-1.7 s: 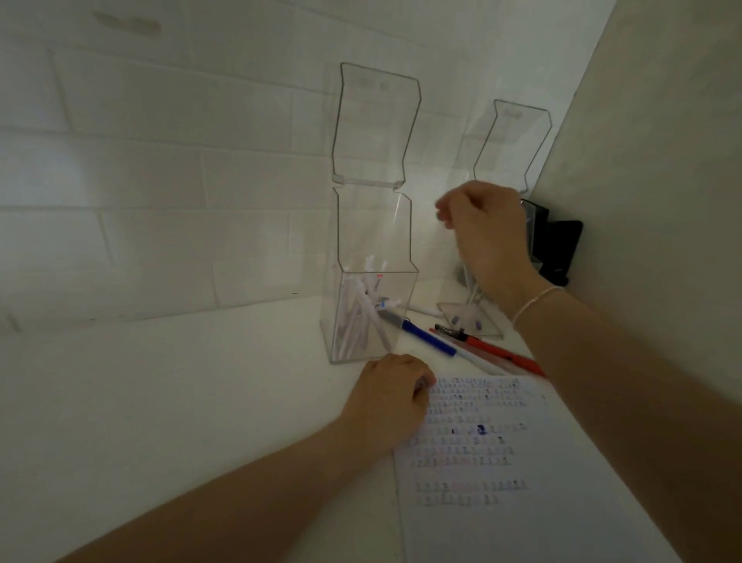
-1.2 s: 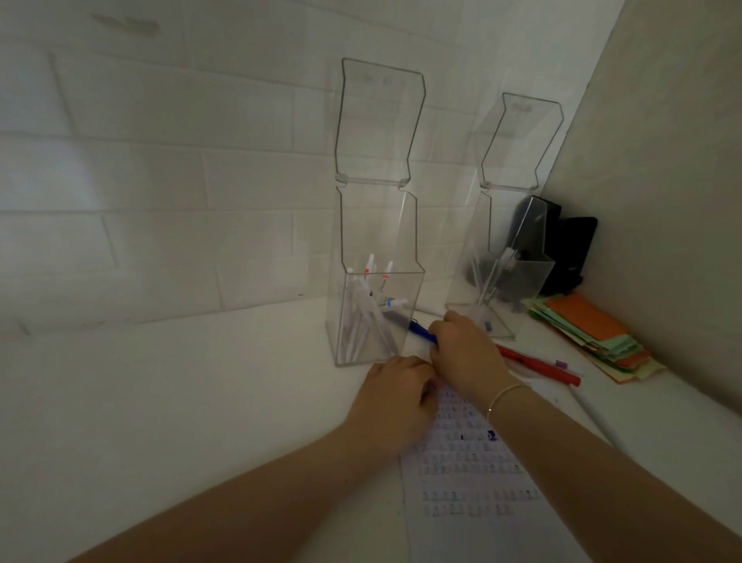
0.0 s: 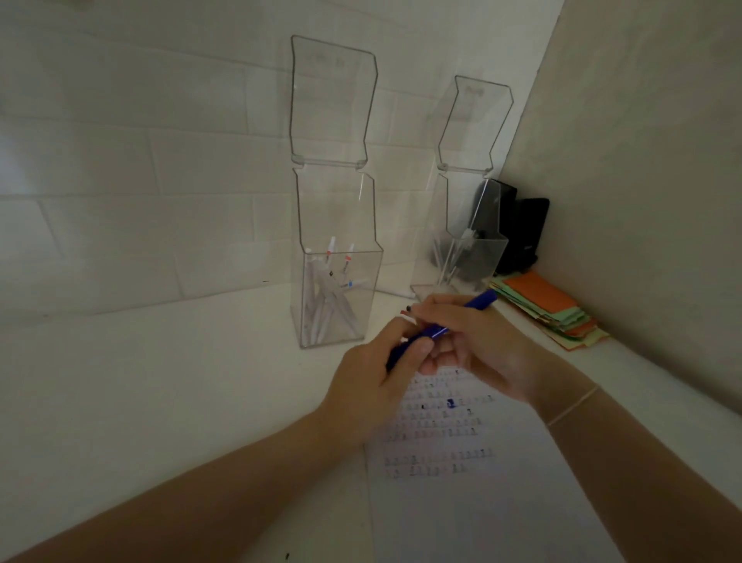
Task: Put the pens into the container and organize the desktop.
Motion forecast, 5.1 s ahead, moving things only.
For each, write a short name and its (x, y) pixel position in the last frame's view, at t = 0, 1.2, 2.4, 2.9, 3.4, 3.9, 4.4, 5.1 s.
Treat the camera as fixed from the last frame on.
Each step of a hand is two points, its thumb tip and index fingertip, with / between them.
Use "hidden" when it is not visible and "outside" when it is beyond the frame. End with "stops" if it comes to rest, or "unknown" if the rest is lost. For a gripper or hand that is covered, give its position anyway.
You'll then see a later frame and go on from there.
blue fountain pen: (445, 326) (545, 425) (551, 427) (550, 427) (548, 425) (530, 424) (508, 428) (481, 427)
blue pen cap: (398, 352) (419, 392) (419, 391) (418, 392) (419, 392) (436, 398) (445, 417) (435, 420)
left hand: (426, 337)/(434, 331) (452, 413)/(428, 389) (452, 414)/(427, 390) (452, 415)/(427, 392) (453, 415)/(428, 389) (448, 403)/(436, 406) (465, 420)/(468, 408) (469, 418)/(443, 425)
right hand: (408, 310)/(404, 333) (465, 412)/(477, 428) (482, 413)/(488, 439) (482, 419)/(488, 443) (482, 421)/(488, 444) (521, 393)/(509, 401) (482, 411)/(488, 418) (485, 398)/(476, 427)

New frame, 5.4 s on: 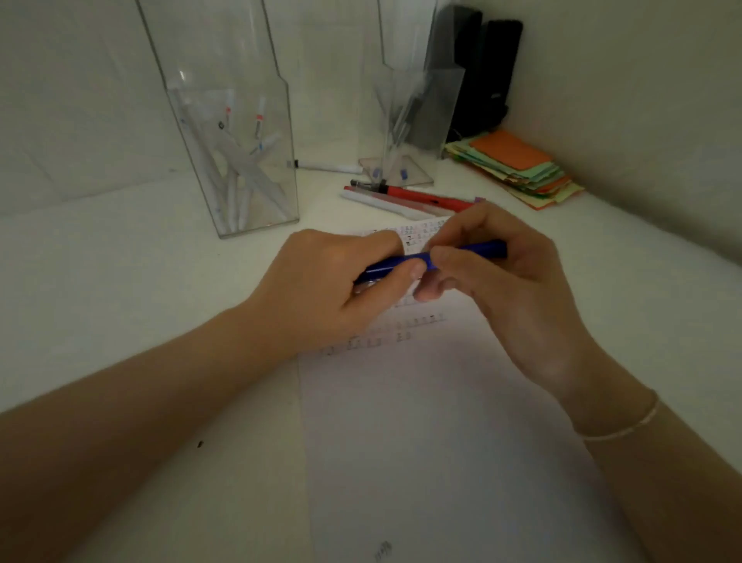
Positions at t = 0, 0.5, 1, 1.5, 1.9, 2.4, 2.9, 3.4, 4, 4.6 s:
blue fountain pen: (434, 260) outside outside hidden hidden hidden hidden hidden hidden hidden
white retractable pen: (385, 205) (385, 205) (385, 205) (385, 205) (385, 205) (385, 205) (373, 207) (428, 104) (382, 194) (462, 189)
left hand: (416, 255)/(389, 277) outside outside outside (382, 259)/(391, 255) (341, 263)/(343, 254) (339, 260)/(341, 249) (336, 243)/(332, 229) (346, 232)/(351, 241) (316, 219)/(335, 247)
right hand: (428, 249)/(428, 242) outside outside outside (538, 243)/(524, 200) (420, 197)/(414, 180) (402, 192)/(390, 192) (392, 120)/(410, 111) (381, 167)/(422, 140) (438, 89)/(453, 141)

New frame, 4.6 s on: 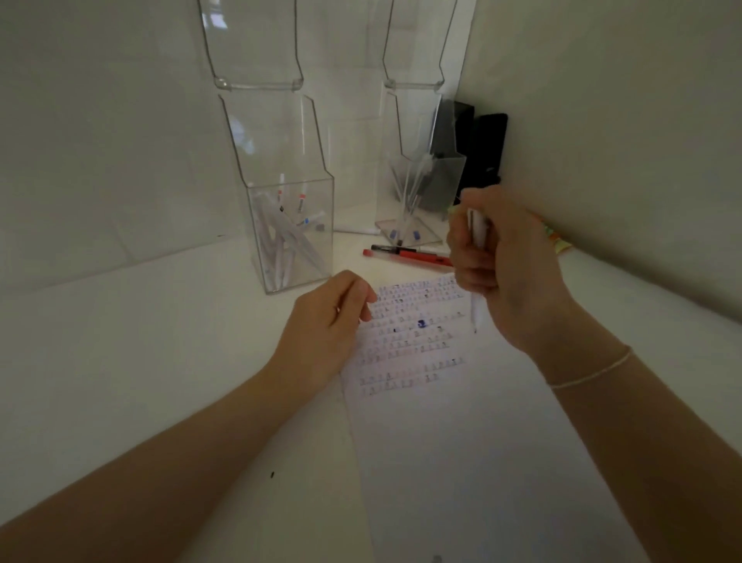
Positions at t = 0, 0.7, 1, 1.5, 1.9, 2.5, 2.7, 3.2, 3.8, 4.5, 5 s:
white retractable pen: (477, 261) (525, 308) (524, 312) (515, 308) (515, 307) (511, 315) (470, 312) (455, 305) (297, 77) hidden hidden
translucent pink pen with red end: (408, 259) (408, 259) (408, 259) (408, 259) (408, 259) (408, 259) (408, 259) (408, 259) (408, 259) (392, 256) (416, 191)
left hand: (358, 283)/(372, 304) (407, 347)/(413, 336) (405, 349)/(412, 336) (405, 348)/(411, 337) (405, 348)/(412, 338) (426, 353)/(417, 331) (419, 342)/(416, 335) (414, 334)/(408, 335) (386, 319)/(383, 319) (382, 327)/(382, 321) (384, 326)/(383, 318)
right hand: (456, 194)/(471, 232) (447, 295)/(465, 282) (436, 318)/(451, 338) (452, 328)/(464, 343) (452, 328)/(463, 343) (430, 311)/(452, 331) (409, 309)/(418, 318) (448, 295)/(489, 263) (299, 69)/(299, 10) (401, 244)/(407, 243) (407, 208)/(419, 208)

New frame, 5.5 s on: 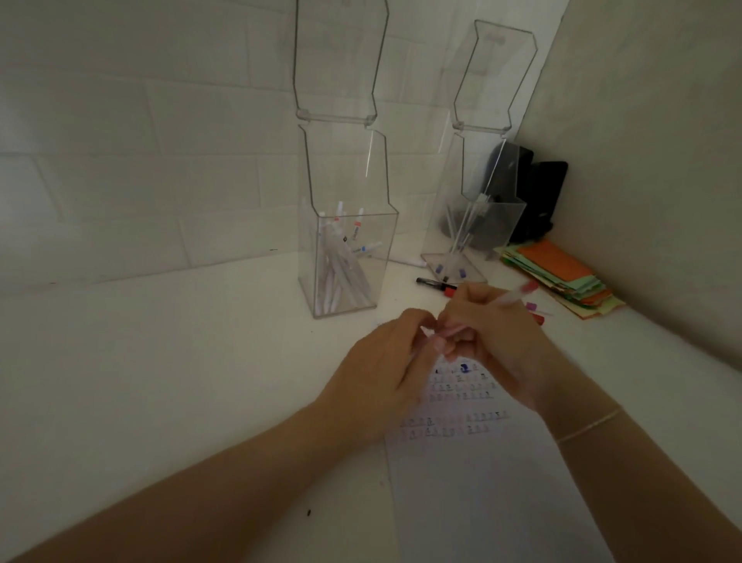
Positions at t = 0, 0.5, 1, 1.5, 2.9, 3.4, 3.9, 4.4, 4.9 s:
translucent pink pen with red end: (487, 309) (501, 333) (586, 378) (567, 375) (565, 394) (538, 395) (533, 395) (508, 378) (453, 386)
left hand: (448, 338)/(444, 326) (455, 349)/(429, 351) (456, 378)/(443, 362) (455, 392)/(440, 368) (442, 369)/(460, 351) (455, 380)/(469, 362) (456, 380)/(469, 366) (439, 348)/(451, 363) (421, 338)/(397, 369)
right hand: (438, 321)/(448, 323) (448, 313)/(422, 342) (496, 369)/(516, 388) (497, 381)/(505, 403) (525, 347)/(517, 366) (501, 354)/(508, 378) (500, 363)/(497, 374) (538, 336)/(533, 357) (457, 370)/(469, 403)

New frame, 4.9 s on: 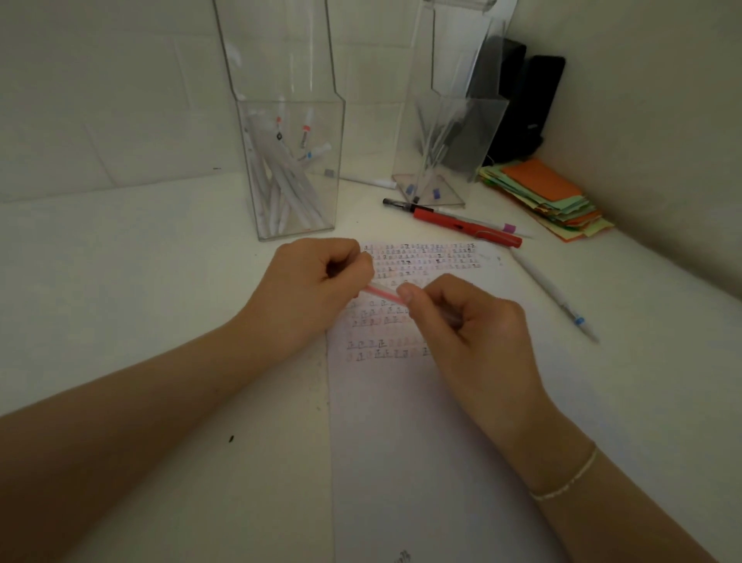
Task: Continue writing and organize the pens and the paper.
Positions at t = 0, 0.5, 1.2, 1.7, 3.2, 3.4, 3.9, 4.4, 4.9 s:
translucent pink pen with red end: (394, 298) (384, 287) (475, 53) (441, 132) stops
clear pen with black grip: (424, 209) (424, 209) (424, 209) (424, 209) (406, 164) (411, 193) (401, 199) (529, 213) (552, 295)
black pen cap: hidden hidden hidden hidden (356, 146) (371, 214) (355, 250) (348, 247) (371, 303)
left hand: (369, 252)/(343, 289) (383, 250)/(369, 279) (332, 221)/(353, 230) (355, 226)/(359, 241) (350, 227)/(354, 238) (346, 226)/(322, 183) (374, 240)/(387, 213) (378, 252)/(365, 245) (405, 304)/(404, 300)
right hand: (405, 283)/(420, 322) (394, 301)/(386, 297) (482, 45)/outside (468, 54)/(467, 48) (414, 174)/(413, 171) (409, 186)/(406, 190) (339, 202)/(360, 215) (473, 203)/(459, 197) (473, 291)/(485, 319)

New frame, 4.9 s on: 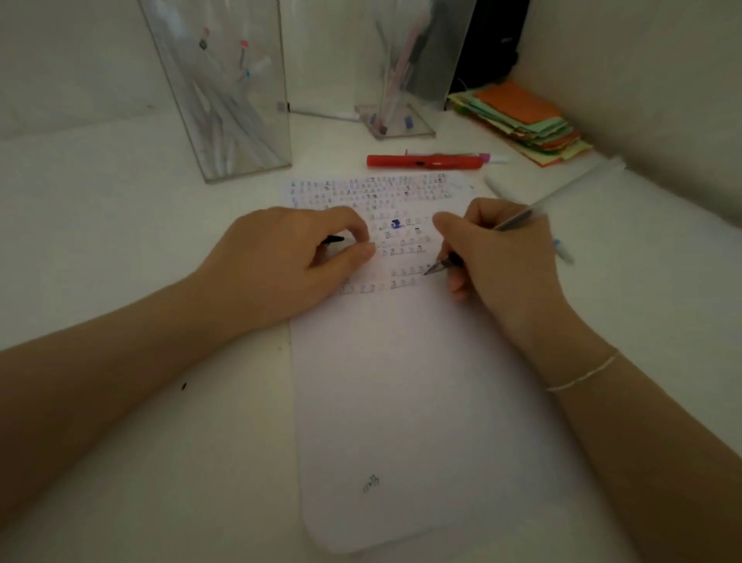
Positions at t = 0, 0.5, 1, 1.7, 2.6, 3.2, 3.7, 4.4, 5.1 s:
clear pen with black grip: (524, 216) (524, 213) (520, 212) (522, 207) (476, 223) (418, 213) (402, 192) outside (401, 27)
black pen cap: (333, 239) (331, 241) (334, 241) (336, 240) (355, 241) (351, 215) (329, 194) outside hidden
left hand: (368, 235)/(369, 235) (363, 241)/(362, 241) (361, 243)/(363, 244) (370, 240)/(369, 238) (373, 253)/(389, 191) (370, 219)/(381, 210) (353, 201)/(361, 202) (327, 205)/(341, 191) (328, 209)/(341, 193)
right hand: (442, 219)/(455, 248) (451, 223)/(459, 249) (449, 229)/(457, 254) (454, 227)/(462, 251) (439, 194)/(447, 223) (481, 164)/(478, 188) (412, 188)/(409, 206) outside outside

